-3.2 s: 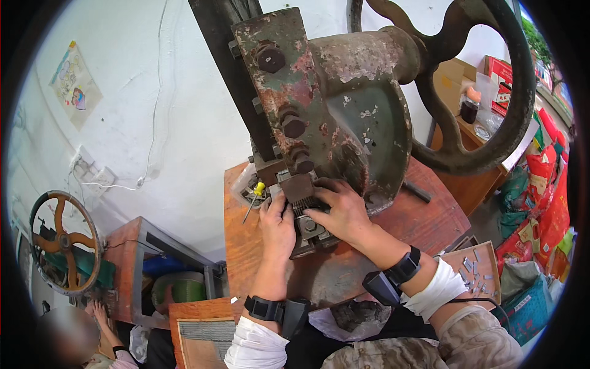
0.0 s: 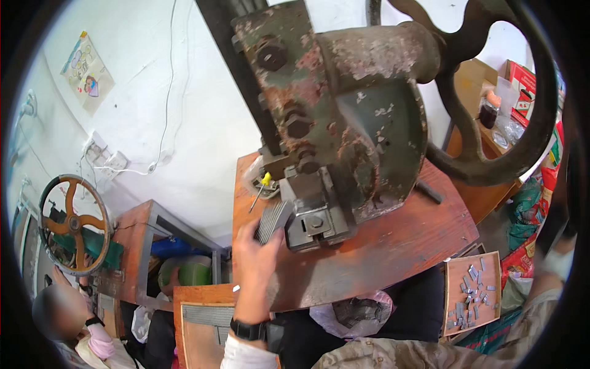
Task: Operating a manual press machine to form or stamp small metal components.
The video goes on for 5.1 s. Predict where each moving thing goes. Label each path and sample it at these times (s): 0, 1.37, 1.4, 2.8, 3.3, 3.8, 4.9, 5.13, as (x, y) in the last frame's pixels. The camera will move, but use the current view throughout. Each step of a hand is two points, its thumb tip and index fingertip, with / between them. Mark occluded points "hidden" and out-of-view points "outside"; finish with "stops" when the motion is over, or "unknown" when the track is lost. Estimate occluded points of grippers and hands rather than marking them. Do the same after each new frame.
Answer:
stack of thin metal strips: (274, 220) (254, 304) (251, 306) hidden hidden hidden hidden hidden
stack of thin metal strips: hidden hidden hidden (220, 345) (220, 344) (245, 253) (296, 206) (298, 206)
left hand: (271, 241)/(250, 232) (232, 293)/(261, 291) (229, 296)/(259, 294) (225, 348)/(216, 342) (223, 350)/(213, 348) (243, 259)/(240, 248) (284, 212)/(282, 196) (285, 210)/(283, 196)

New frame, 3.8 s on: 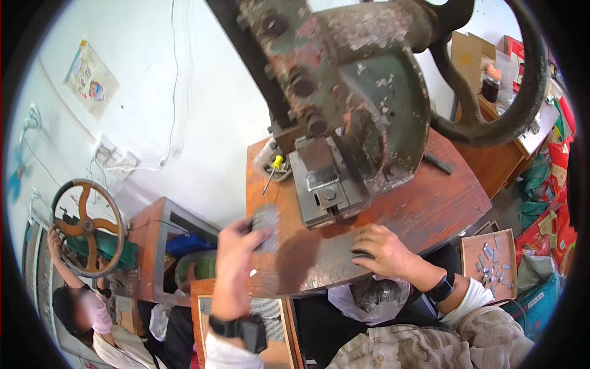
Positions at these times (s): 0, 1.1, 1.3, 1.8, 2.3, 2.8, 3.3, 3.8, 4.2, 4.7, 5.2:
large dark iron press handwheel: (444, 32) (444, 32) (444, 32) (435, 24) (442, 27) (459, 25) (454, 26) (448, 27) (443, 29) stops
stack of thin metal strips: (265, 228) (317, 177) (319, 177) (311, 184) (318, 189) (331, 180) (314, 178) (280, 235) (313, 250) (277, 278) (330, 318)
left hand: (263, 234)/(260, 223) (305, 184)/(302, 167) (306, 182)/(303, 168) (312, 181)/(314, 164) (304, 191)/(304, 179) (315, 183)/(318, 173) (335, 177)/(301, 164) (288, 242)/(275, 228) (321, 262)/(297, 247) (254, 267)/(283, 266) (315, 304)/(338, 305)
right hand: (356, 261)/(356, 248) (322, 185)/(336, 154) (319, 186)/(334, 154) (524, 203)/(525, 185) (492, 113)/(497, 102) (507, 131)/(513, 114) unknown

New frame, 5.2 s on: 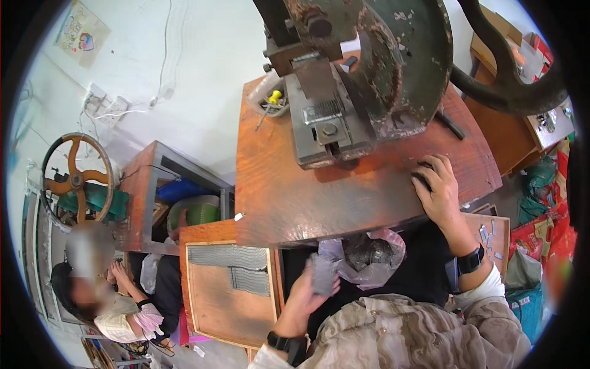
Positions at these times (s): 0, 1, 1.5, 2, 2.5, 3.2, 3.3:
stack of thin metal strips: hidden (241, 276) (240, 277) (218, 268) (311, 109) (328, 118) (327, 116)
left hand: (307, 257)/(332, 262) (246, 282)/(236, 276) (243, 285)/(234, 274) (224, 270)/(217, 264) (325, 113)/(307, 108) (307, 119)/(304, 98) (310, 117)/(307, 97)
right hand: (418, 181)/(419, 171) (429, 177)/(430, 171) (431, 176)/(431, 172) (419, 182)/(421, 175) (415, 187)/(418, 178) (350, 136)/(359, 113) (334, 126)/(350, 97)

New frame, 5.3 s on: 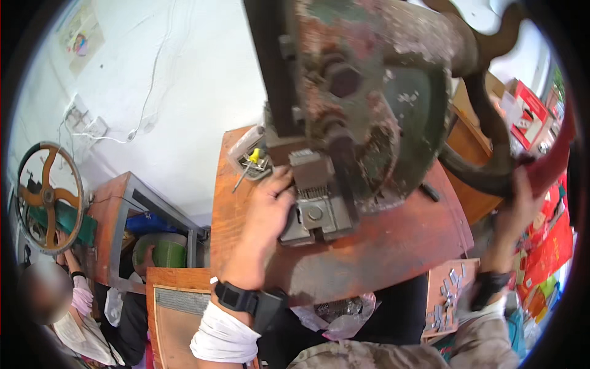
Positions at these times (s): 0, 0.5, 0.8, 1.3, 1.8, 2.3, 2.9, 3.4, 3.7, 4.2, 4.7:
large dark iron press handwheel: (484, 54) (487, 56) (490, 57) (496, 62) stops
stack of thin metal strips: (313, 193) (293, 174) (299, 175) (313, 271) (318, 271) (296, 270) (294, 324) hidden hidden hidden hidden
stack of thin metal strips: hidden hidden hidden hidden hidden hidden hidden hidden (220, 321) (220, 322) (202, 321)
left hand: (300, 191)/(303, 171) (317, 180)/(296, 166) (303, 196)/(283, 179) (312, 286)/(303, 265) (318, 285)/(303, 260) (305, 270)/(294, 259) (278, 304)/(303, 310) (212, 325)/(203, 324) (219, 323)/(209, 318) (223, 329)/(211, 317) (208, 323)/(200, 316)

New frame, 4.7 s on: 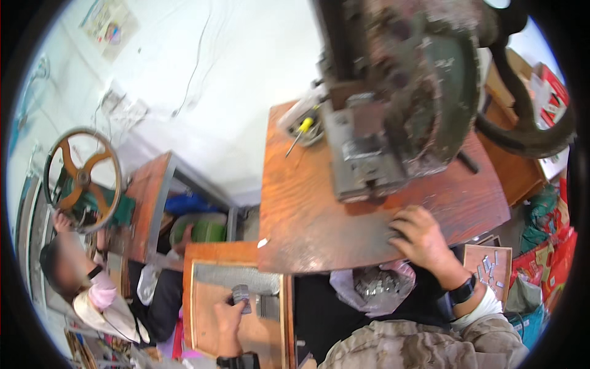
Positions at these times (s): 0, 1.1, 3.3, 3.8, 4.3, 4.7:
large dark iron press handwheel: (502, 42) (502, 42) hidden (522, 35) (507, 31) (507, 31)
stack of thin metal strips: (241, 298) (347, 154) (382, 151) (362, 148) (331, 152) (351, 231)
left hand: (247, 299)/(238, 293) (330, 150)/(332, 137) (364, 149)/(365, 138) (383, 156)/(361, 134) (343, 155)/(326, 143) (349, 244)/(335, 224)

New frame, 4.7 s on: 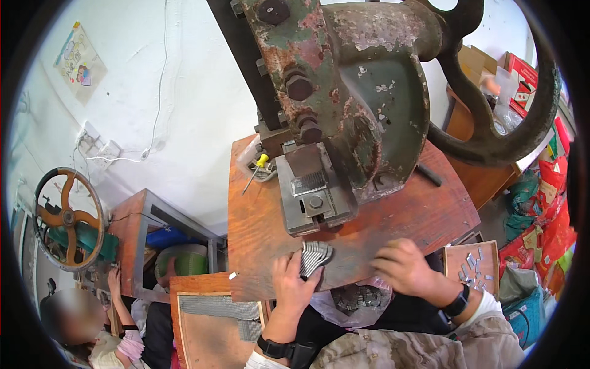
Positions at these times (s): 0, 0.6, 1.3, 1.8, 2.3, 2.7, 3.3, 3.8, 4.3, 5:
stack of thin metal strips: (315, 256) (318, 257) (312, 258) (310, 260) (320, 255) (321, 256) (321, 254) (318, 258) (312, 263) (278, 288)
left hand: (315, 269)/(299, 252) (325, 269)/(300, 244) (318, 271)/(280, 242) (318, 269)/(283, 243) (324, 266)/(307, 249) (325, 267)/(309, 250) (318, 265)/(306, 249) (322, 269)/(309, 249) (317, 273)/(289, 243) (246, 275)/(286, 275)
right hand: (380, 277)/(375, 264) (330, 289)/(318, 251) (322, 300)/(304, 262) (326, 295)/(318, 254) (333, 286)/(330, 242) (335, 289)/(332, 248) (336, 296)/(327, 255) (350, 273)/(351, 246) (325, 299)/(310, 265) (352, 276)/(353, 247)

